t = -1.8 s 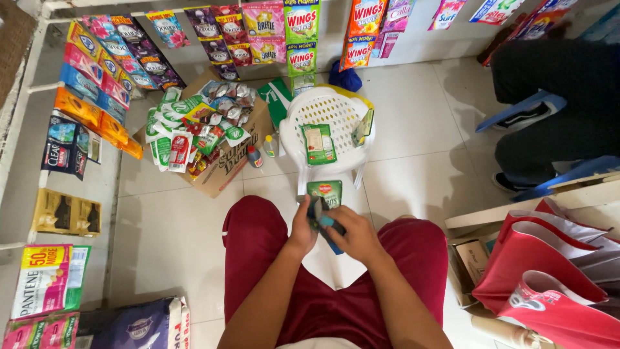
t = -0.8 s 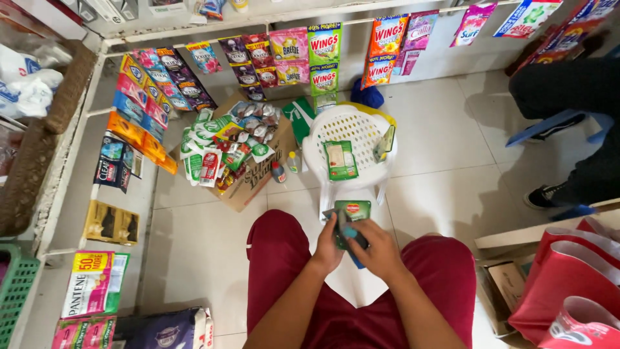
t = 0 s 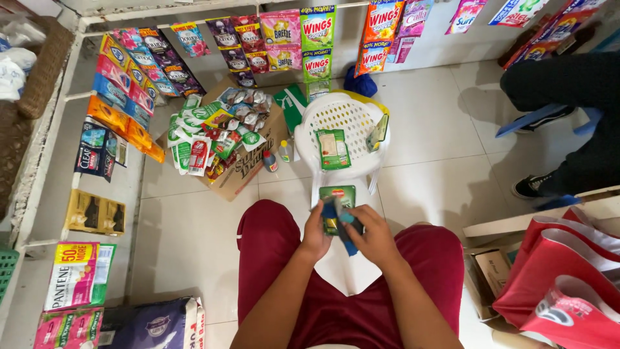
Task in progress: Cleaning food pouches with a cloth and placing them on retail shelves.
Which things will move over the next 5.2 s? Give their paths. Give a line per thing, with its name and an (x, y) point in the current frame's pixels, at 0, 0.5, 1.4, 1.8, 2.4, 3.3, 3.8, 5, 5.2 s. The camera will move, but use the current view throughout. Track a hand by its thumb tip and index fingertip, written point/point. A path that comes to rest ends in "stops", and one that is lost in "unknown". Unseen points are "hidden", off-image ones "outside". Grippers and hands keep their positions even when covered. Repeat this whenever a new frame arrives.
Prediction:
right hand: (346, 224)/(345, 213) (348, 224)/(346, 213) (337, 231)/(333, 217) (341, 238)/(338, 221) (346, 227)/(346, 216) (334, 237)/(331, 224) (335, 231)/(331, 218) (351, 215)/(355, 212) (350, 215)/(354, 212)

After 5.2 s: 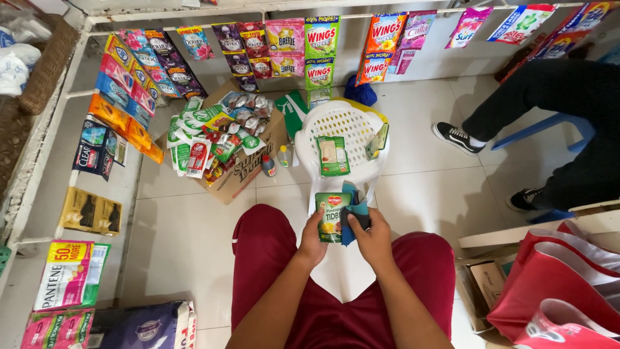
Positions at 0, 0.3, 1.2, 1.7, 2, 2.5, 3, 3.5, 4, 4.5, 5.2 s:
green Del Monte pineapple tidbits pouch: (332, 218) (330, 215) (330, 213) (330, 211) (331, 209) (345, 208) (338, 212) (333, 208) (327, 206) (338, 207) (338, 204)
blue and gray cleaning cloth: (354, 217) (353, 218) (353, 217) (353, 216) (336, 226) (347, 223) (335, 223) (339, 221) (336, 221) (339, 216) (343, 215)
left hand: (319, 208)/(331, 204) (316, 206)/(328, 202) (317, 203)/(329, 200) (316, 202)/(325, 199) (316, 201)/(328, 199) (344, 207)/(344, 199) (330, 202)/(334, 198) (323, 198)/(330, 194) (315, 193)/(329, 194) (327, 196)/(340, 199) (324, 197)/(336, 192)
right hand: (351, 216)/(356, 213) (350, 217)/(353, 215) (350, 215)/(352, 215) (350, 218)/(353, 216) (332, 234)/(334, 228) (343, 222)/(345, 217) (332, 229)/(335, 219) (337, 229)/(337, 218) (335, 235)/(334, 222) (341, 229)/(341, 214) (347, 229)/(343, 215)

